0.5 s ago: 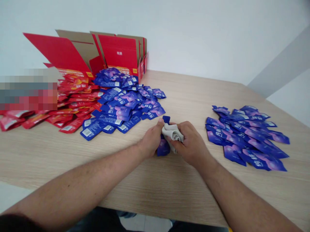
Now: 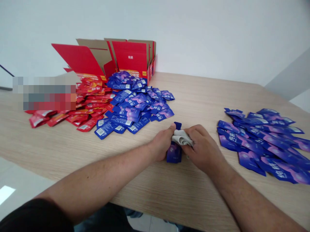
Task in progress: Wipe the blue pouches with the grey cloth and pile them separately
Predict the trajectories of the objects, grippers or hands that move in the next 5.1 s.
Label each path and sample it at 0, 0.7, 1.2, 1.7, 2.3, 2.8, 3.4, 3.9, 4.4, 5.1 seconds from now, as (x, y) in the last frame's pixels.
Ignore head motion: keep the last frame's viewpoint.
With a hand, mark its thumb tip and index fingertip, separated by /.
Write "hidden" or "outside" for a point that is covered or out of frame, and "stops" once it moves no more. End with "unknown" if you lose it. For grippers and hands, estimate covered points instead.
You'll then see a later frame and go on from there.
grey cloth: (182, 138) (180, 146) (182, 141) (188, 135) (186, 134) (191, 129) (178, 146) (189, 134) (198, 128) (193, 131)
blue pouch: (175, 147) (174, 141) (175, 147) (175, 148) (172, 152) (171, 144) (172, 137) (175, 149) stops
left hand: (175, 124)/(182, 132) (174, 124)/(184, 130) (175, 125)/(183, 131) (176, 125)/(186, 133) (177, 125)/(185, 138) (175, 128)/(182, 131) (175, 124)/(185, 124) (179, 123)/(192, 139) (180, 123)/(193, 139) (180, 122)/(191, 135)
right hand: (183, 142)/(179, 136) (184, 147)/(177, 143) (184, 144)/(179, 139) (187, 138)/(184, 133) (187, 139)/(183, 133) (192, 133)/(190, 127) (182, 149)/(176, 144) (188, 135)/(189, 131) (194, 129)/(198, 127) (189, 133)/(191, 130)

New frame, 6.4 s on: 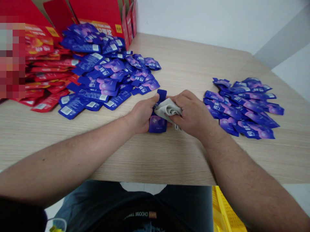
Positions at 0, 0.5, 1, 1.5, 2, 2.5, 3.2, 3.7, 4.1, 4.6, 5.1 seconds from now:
grey cloth: (168, 110) (159, 116) (162, 125) (179, 98) (177, 100) (186, 95) (157, 130) (164, 117) (167, 112) (166, 113) (181, 97)
blue pouch: (158, 117) (156, 107) (155, 108) (151, 107) (151, 113) (160, 109) (159, 105) (162, 103) (161, 103) (160, 102) (170, 122)
left hand: (159, 94)/(169, 97) (153, 90)/(166, 97) (148, 85)/(165, 92) (147, 80)/(158, 89) (162, 83)/(158, 97) (166, 102)/(166, 95) (156, 97)/(156, 99) (161, 99)/(157, 101) (157, 95)/(153, 98) (156, 96)/(153, 98) (167, 109)/(165, 110)
right hand: (172, 113)/(168, 106) (163, 121)/(157, 114) (167, 126)/(160, 121) (176, 101)/(181, 99) (174, 103)/(181, 102) (181, 98)/(186, 95) (162, 130)/(154, 127) (168, 121)/(160, 115) (170, 117)/(163, 110) (169, 118)/(164, 114) (177, 100)/(179, 95)

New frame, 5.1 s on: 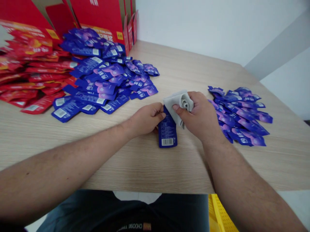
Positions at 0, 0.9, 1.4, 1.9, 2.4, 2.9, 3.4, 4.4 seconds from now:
grey cloth: (179, 104) (169, 114) (167, 118) (165, 122) (163, 124) (163, 124) (162, 125) (159, 125)
blue pouch: (168, 128) (136, 78) (132, 76) (153, 98) (158, 100) (160, 103) (155, 98) hidden
left hand: (165, 115)/(163, 116) (127, 73)/(124, 78) (124, 70)/(121, 74) (147, 94)/(148, 96) (152, 99)/(153, 102) (153, 101)/(156, 103) (149, 95)/(151, 97) (137, 67)/(137, 69)
right hand: (175, 107)/(176, 102) (169, 119)/(168, 115) (169, 123)/(165, 117) (168, 126)/(161, 121) (167, 128)/(160, 124) (168, 129)/(160, 124) (167, 129)/(159, 124) (165, 129)/(157, 123)

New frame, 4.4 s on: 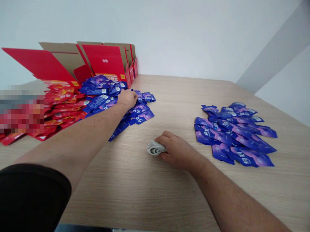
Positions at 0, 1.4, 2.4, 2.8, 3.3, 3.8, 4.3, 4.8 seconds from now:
grey cloth: (156, 148) (158, 148) (158, 149) (156, 149) (153, 147) (173, 129) (163, 135) (162, 139)
blue pouch: hidden (214, 135) (216, 134) (213, 132) (168, 113) (155, 141) (158, 151) (159, 152)
left hand: (137, 98)/(137, 99) (200, 132)/(196, 126) (200, 135)/(197, 131) (198, 130)/(198, 130) (162, 97)/(163, 96) (153, 121)/(151, 122) (158, 130)/(156, 135) (158, 129)/(156, 134)
right hand: (161, 153)/(154, 146) (155, 151)/(148, 134) (155, 151)/(147, 134) (156, 152)/(148, 137) (156, 152)/(152, 147) (173, 131)/(173, 130) (164, 139)/(160, 133) (166, 143)/(158, 137)

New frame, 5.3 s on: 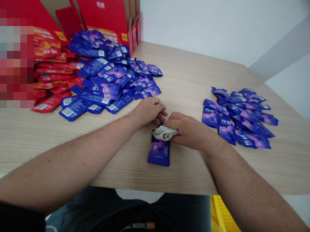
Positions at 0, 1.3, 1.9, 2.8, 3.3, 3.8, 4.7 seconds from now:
grey cloth: (165, 133) (174, 111) (186, 104) (193, 102) (164, 132) (164, 131) (173, 116)
blue pouch: (159, 148) (168, 121) (169, 120) (166, 116) (163, 109) (164, 110) (167, 123)
left hand: (165, 106)/(165, 109) (170, 105)/(179, 109) (168, 104)/(177, 109) (170, 107)/(172, 108) (160, 100)/(168, 103) (162, 102)/(168, 104) (168, 105)/(172, 108)
right hand: (169, 135)/(161, 134) (176, 117)/(171, 108) (184, 107)/(183, 101) (186, 105)/(187, 100) (169, 132)/(161, 126) (169, 131)/(162, 125) (175, 119)/(172, 113)

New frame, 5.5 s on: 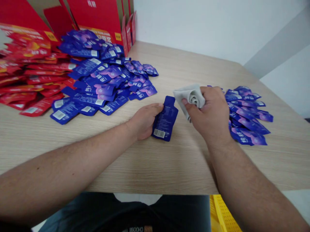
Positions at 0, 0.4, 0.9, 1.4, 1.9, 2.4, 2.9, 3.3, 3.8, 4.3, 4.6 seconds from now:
grey cloth: (190, 99) (166, 114) (159, 123) (165, 116) (168, 116) (188, 101) (183, 103) (179, 105) (176, 107) (172, 112) (163, 120)
blue pouch: (165, 120) (154, 123) (153, 131) (157, 129) (160, 133) (155, 123) (150, 103) (130, 59) hidden hidden hidden
left hand: (164, 105)/(168, 108) (161, 105)/(165, 107) (153, 99)/(158, 104) (161, 107)/(165, 105) (165, 111)/(171, 110) (159, 102)/(167, 103) (153, 85)/(145, 96) (121, 40)/(120, 47) unknown
right hand: (184, 101)/(187, 97) (163, 120)/(164, 112) (158, 128)/(156, 120) (164, 121)/(163, 115) (168, 121)/(164, 113) (185, 100)/(188, 98) (181, 103)/(182, 102) (178, 106)/(179, 103) (176, 109)/(176, 105) (170, 113)/(171, 111) (164, 122)/(163, 117)

